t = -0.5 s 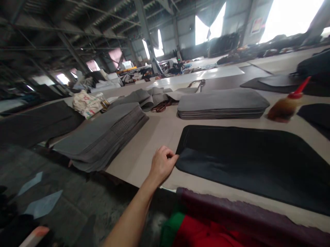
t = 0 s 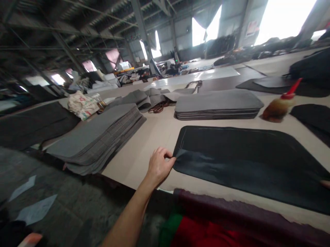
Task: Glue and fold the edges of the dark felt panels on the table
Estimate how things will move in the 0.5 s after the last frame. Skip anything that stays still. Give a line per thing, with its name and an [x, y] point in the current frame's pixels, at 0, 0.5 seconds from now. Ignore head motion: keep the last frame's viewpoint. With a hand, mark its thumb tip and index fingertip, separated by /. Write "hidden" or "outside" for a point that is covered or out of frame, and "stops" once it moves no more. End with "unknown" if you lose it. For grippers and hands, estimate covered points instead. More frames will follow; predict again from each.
left hand: [172, 158]/[171, 158] [201, 163]/[204, 158]

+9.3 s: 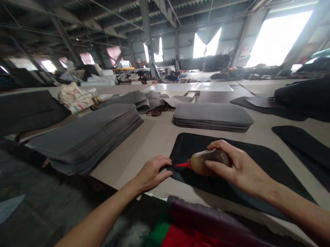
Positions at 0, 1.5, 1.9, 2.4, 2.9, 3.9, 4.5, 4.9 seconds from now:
glue bottle with red nozzle: [205, 163] [187, 160] [188, 160] [182, 161] [190, 160] [206, 163] [197, 163] [235, 168]
right hand: [209, 161]/[209, 154] [188, 158]/[189, 156] [190, 157]/[190, 155] [183, 157]/[185, 154] [192, 156]/[194, 154] [207, 158]/[211, 157] [199, 159]/[201, 156] [234, 160]/[239, 159]

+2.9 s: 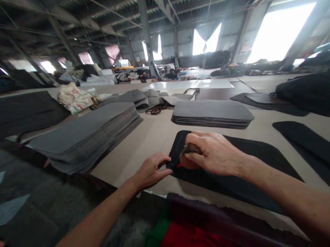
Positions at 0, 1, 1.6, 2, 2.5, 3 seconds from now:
glue bottle with red nozzle: [189, 157] [205, 160] [196, 160] [234, 164] outside hidden
right hand: [191, 153]/[193, 151] [206, 155]/[210, 154] [197, 156]/[199, 153] [233, 156]/[238, 155] [329, 174]/outside unknown

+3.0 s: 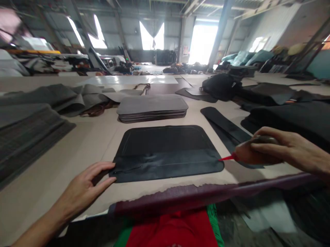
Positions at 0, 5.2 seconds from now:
grey felt panel: [15, 115] outside
left hand: [115, 178]/[113, 167] outside

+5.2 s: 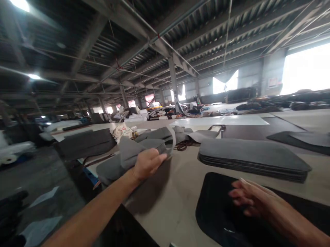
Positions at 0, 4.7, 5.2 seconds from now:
grey felt panel: [140, 149] [266, 230] [260, 227]
right hand: [235, 178]/[229, 185] outside outside

